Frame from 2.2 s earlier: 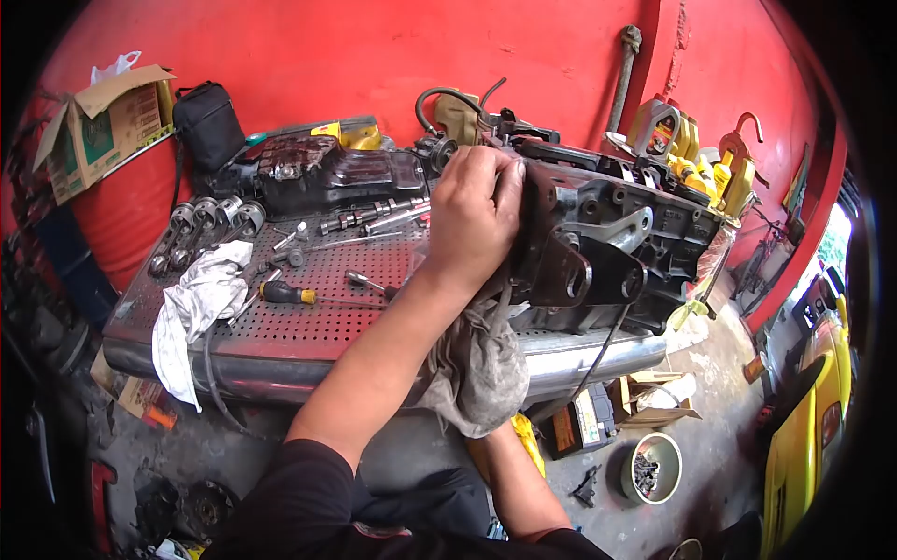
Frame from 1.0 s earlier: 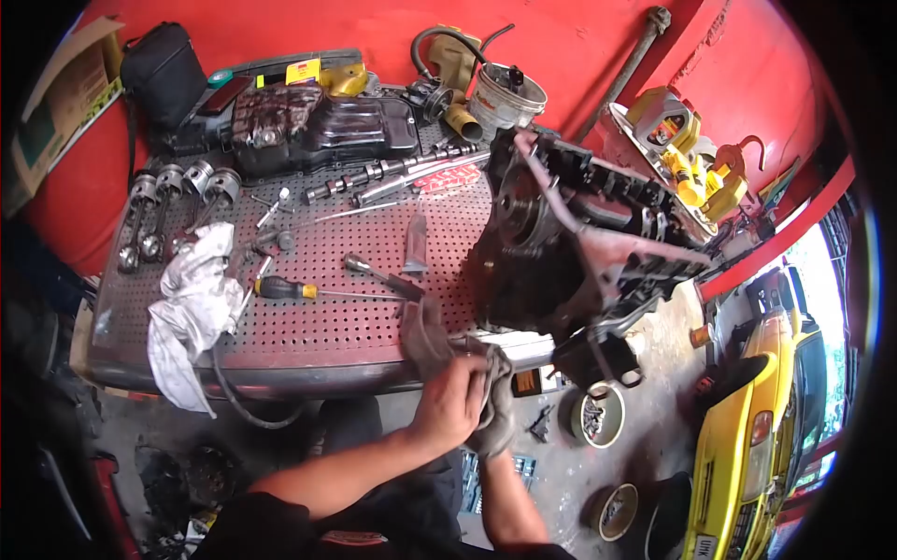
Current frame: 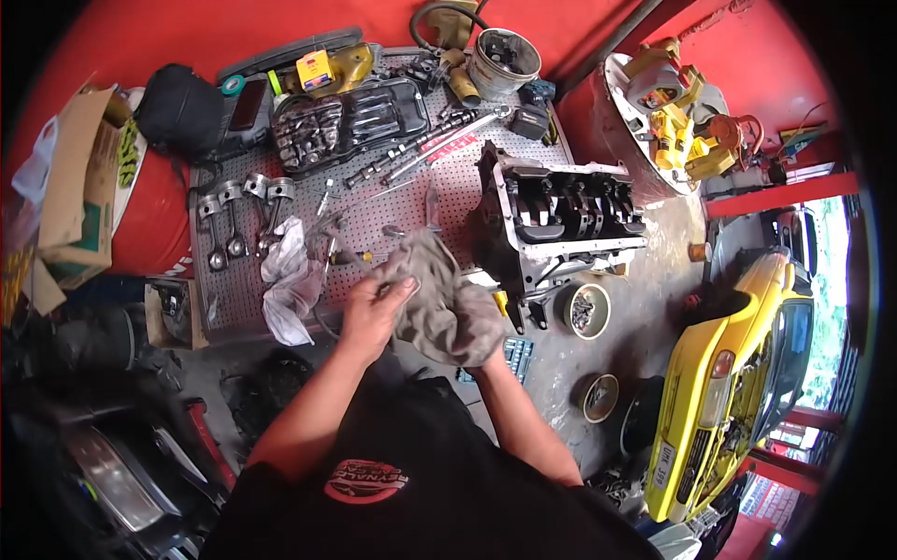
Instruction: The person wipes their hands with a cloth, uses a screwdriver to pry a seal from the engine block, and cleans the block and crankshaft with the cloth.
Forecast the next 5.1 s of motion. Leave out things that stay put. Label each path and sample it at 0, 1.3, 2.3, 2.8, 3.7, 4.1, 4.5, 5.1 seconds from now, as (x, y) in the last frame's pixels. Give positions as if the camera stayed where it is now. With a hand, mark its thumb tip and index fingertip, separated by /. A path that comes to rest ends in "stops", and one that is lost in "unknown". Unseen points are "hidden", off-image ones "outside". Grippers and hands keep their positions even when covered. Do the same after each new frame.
dirty grey cloth rag: (442, 301) (460, 157) (427, 177) (459, 168) (440, 189) (452, 200) (452, 198) (449, 183)
left hand: (415, 288)/(417, 277) (459, 142)/(450, 134) (435, 188)/(442, 172) (485, 180)/(490, 172) (448, 203)/(453, 198) (476, 211)/(478, 209) (469, 207)/(476, 205) (472, 197)/(483, 188)
right hand: (442, 319)/(452, 303) (529, 133)/(532, 134) (527, 140)/(532, 140) stops

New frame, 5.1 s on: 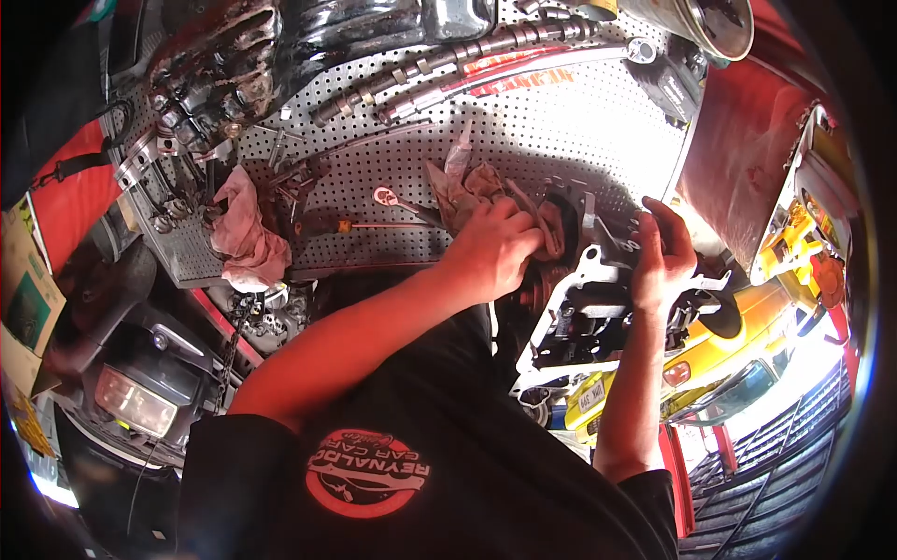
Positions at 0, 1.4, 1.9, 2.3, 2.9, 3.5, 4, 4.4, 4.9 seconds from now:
dirty grey cloth rag: (488, 196) (393, 315) (469, 291) (496, 258) (404, 373) (454, 409) (433, 432) (444, 412) (448, 407)
screwdriver with black and yellow handle: (346, 225) (346, 225) (346, 225) (346, 225) (346, 225) (346, 225) (346, 225) (346, 225) (374, 264)
left hand: (511, 252)/(536, 242) (380, 325)/(398, 295) (487, 288)/(502, 268) (544, 253)/(557, 213) (398, 378)/(411, 362) (452, 422)/(452, 411) (433, 436)/(428, 427) (384, 299)/(380, 283) (371, 278)/(382, 259)
right hand: (647, 214)/(652, 200) (474, 406)/(487, 403) (510, 397)/(538, 399) (511, 389)/(539, 385) (473, 412)/(517, 413) (468, 475)/(443, 439) (435, 434)/(438, 425) (442, 419)/(453, 415) (458, 421)/(469, 418)

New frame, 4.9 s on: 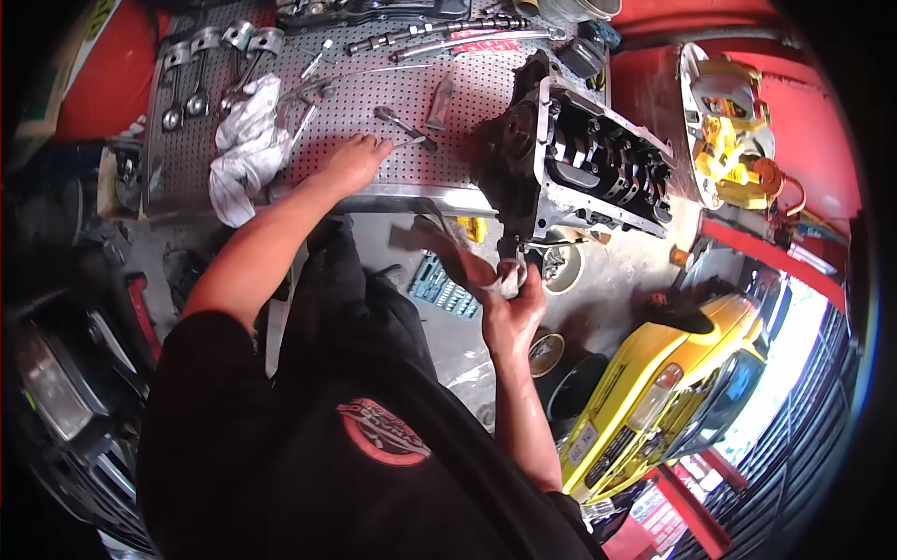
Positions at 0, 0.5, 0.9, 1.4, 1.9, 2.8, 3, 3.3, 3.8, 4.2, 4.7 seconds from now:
dirty grey cloth rag: (469, 255) (459, 229) (487, 204) (494, 198) (492, 189) (469, 231) (442, 275) (475, 311) (499, 359) (482, 363) (481, 352)
screwdriver with black and yellow handle: (376, 151) (423, 216) (466, 277) (476, 279) (485, 274) hidden hidden hidden hidden hidden hidden
left hand: (372, 159)/(384, 145) (480, 252)/(479, 233) (511, 223)/(513, 205) (516, 211)/(525, 197) (524, 218)/(523, 195) (460, 228)/(464, 219) (449, 287)/(455, 276) (436, 331)/(430, 331) (508, 212)/(507, 204) (515, 202)/(514, 197) (510, 198)/(503, 203)
right hand: (485, 276)/(498, 269) (484, 282)/(480, 258) (501, 267)/(497, 243) (507, 260)/(509, 237) (505, 262)/(506, 238) (505, 270)/(504, 252) (490, 289)/(485, 279) (530, 316)/(538, 312) (521, 373)/(523, 369) (519, 379)/(524, 375) (513, 374)/(515, 369)

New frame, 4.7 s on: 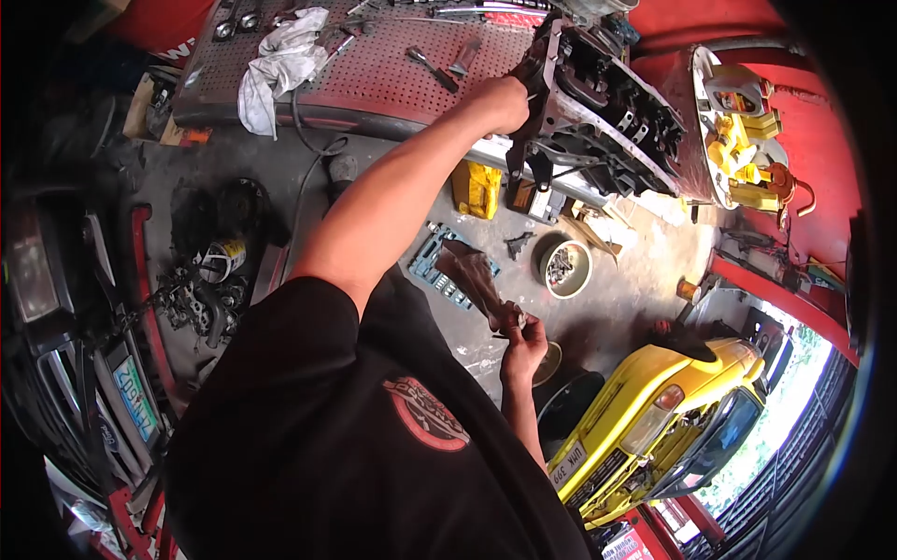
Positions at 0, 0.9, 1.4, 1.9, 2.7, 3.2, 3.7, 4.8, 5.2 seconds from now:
dirty grey cloth rag: (476, 283) (471, 275) (462, 287) (469, 286) (424, 170) (482, 134) (466, 142) (524, 120) (511, 117)
screwdriver with black and yellow handle: hidden hidden hidden hidden (378, 221) (448, 146) hidden (484, 105) hidden
left hand: (520, 106)/(514, 115) (513, 111)/(502, 119) (526, 106)/(523, 109) (519, 106)/(519, 103) (378, 229)/(374, 227) (445, 156)/(447, 149) (451, 169)/(483, 134) (482, 122)/(492, 111) (524, 119)/(527, 112)
right hand: (511, 314)/(514, 310) (505, 300)/(507, 296) (499, 311)/(503, 306) (506, 317)/(510, 315) (509, 191)/(513, 180) (540, 136)/(533, 127) (501, 144)/(510, 132) (568, 109)/(575, 110) (514, 120)/(517, 100)

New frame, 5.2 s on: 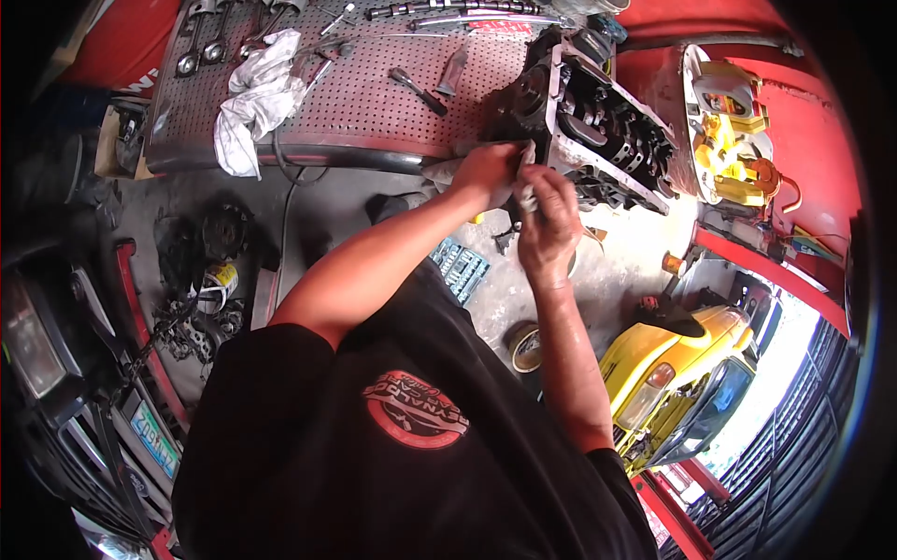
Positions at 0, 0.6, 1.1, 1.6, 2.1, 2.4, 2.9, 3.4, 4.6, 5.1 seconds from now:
dirty grey cloth rag: (516, 174) (529, 174) (510, 178) (406, 285) (425, 285) (487, 244) (451, 200) (469, 164) (535, 152) (507, 205)
left hand: (525, 167)/(526, 154) (535, 146)/(532, 149) (503, 154)/(513, 137) (402, 287)/(418, 271) (395, 159)/(401, 154) (461, 197)/(466, 173) (443, 183)/(442, 165) (537, 132)/(528, 125) (546, 124)/(530, 134) (525, 180)/(516, 184)
right hand: (523, 189)/(527, 171) (518, 209)/(523, 189) (501, 249)/(500, 228) (434, 269)/(424, 262) (505, 279)/(492, 272) (554, 232)/(538, 224) (529, 214)/(533, 182) (561, 116)/(582, 97) (592, 121)/(600, 100) (612, 128)/(625, 111)

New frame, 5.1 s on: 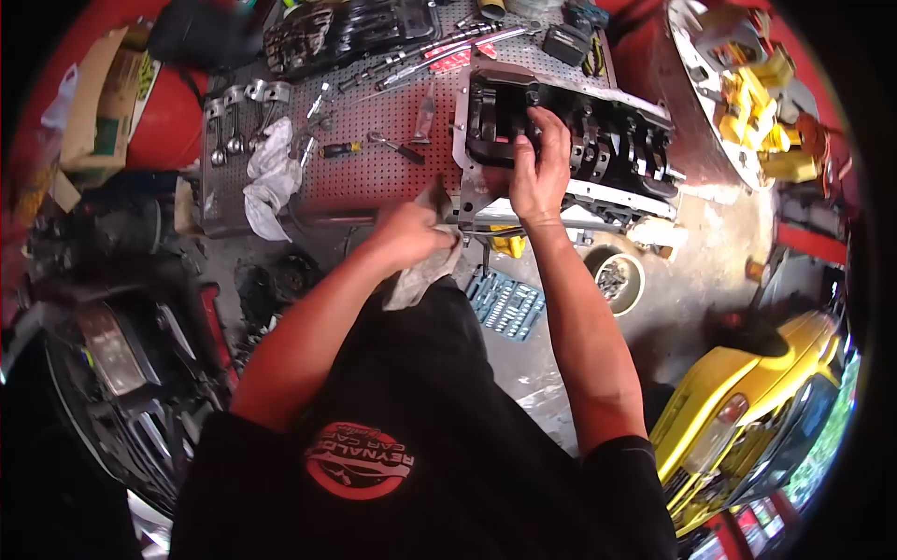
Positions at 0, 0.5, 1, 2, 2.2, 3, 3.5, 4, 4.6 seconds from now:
dirty grey cloth rag: (428, 252) (483, 224) (540, 200) (694, 108) (542, 34) (494, 54) (520, 40) (537, 61) (543, 51)
screwdriver with black and yellow handle: (356, 146) (356, 146) (356, 146) (356, 146) (356, 146) (356, 146) (356, 146) (354, 144) (334, 74)
left hand: (444, 224)/(438, 229) (363, 253)/(373, 223) (340, 209)/(346, 191) (356, 255)/(349, 243) (360, 271)/(351, 261) (351, 333)/(342, 331) (347, 235)/(338, 224) (395, 137)/(397, 134) (423, 76)/(459, 63)
right hand: (517, 139)/(532, 111) (486, 232)/(494, 179) (570, 217)/(563, 174) (697, 114)/(689, 92) (541, 33)/(534, 26) (479, 56)/(472, 46) (493, 24)/(484, 12) (533, 48)/(539, 49) (544, 45)/(549, 50)

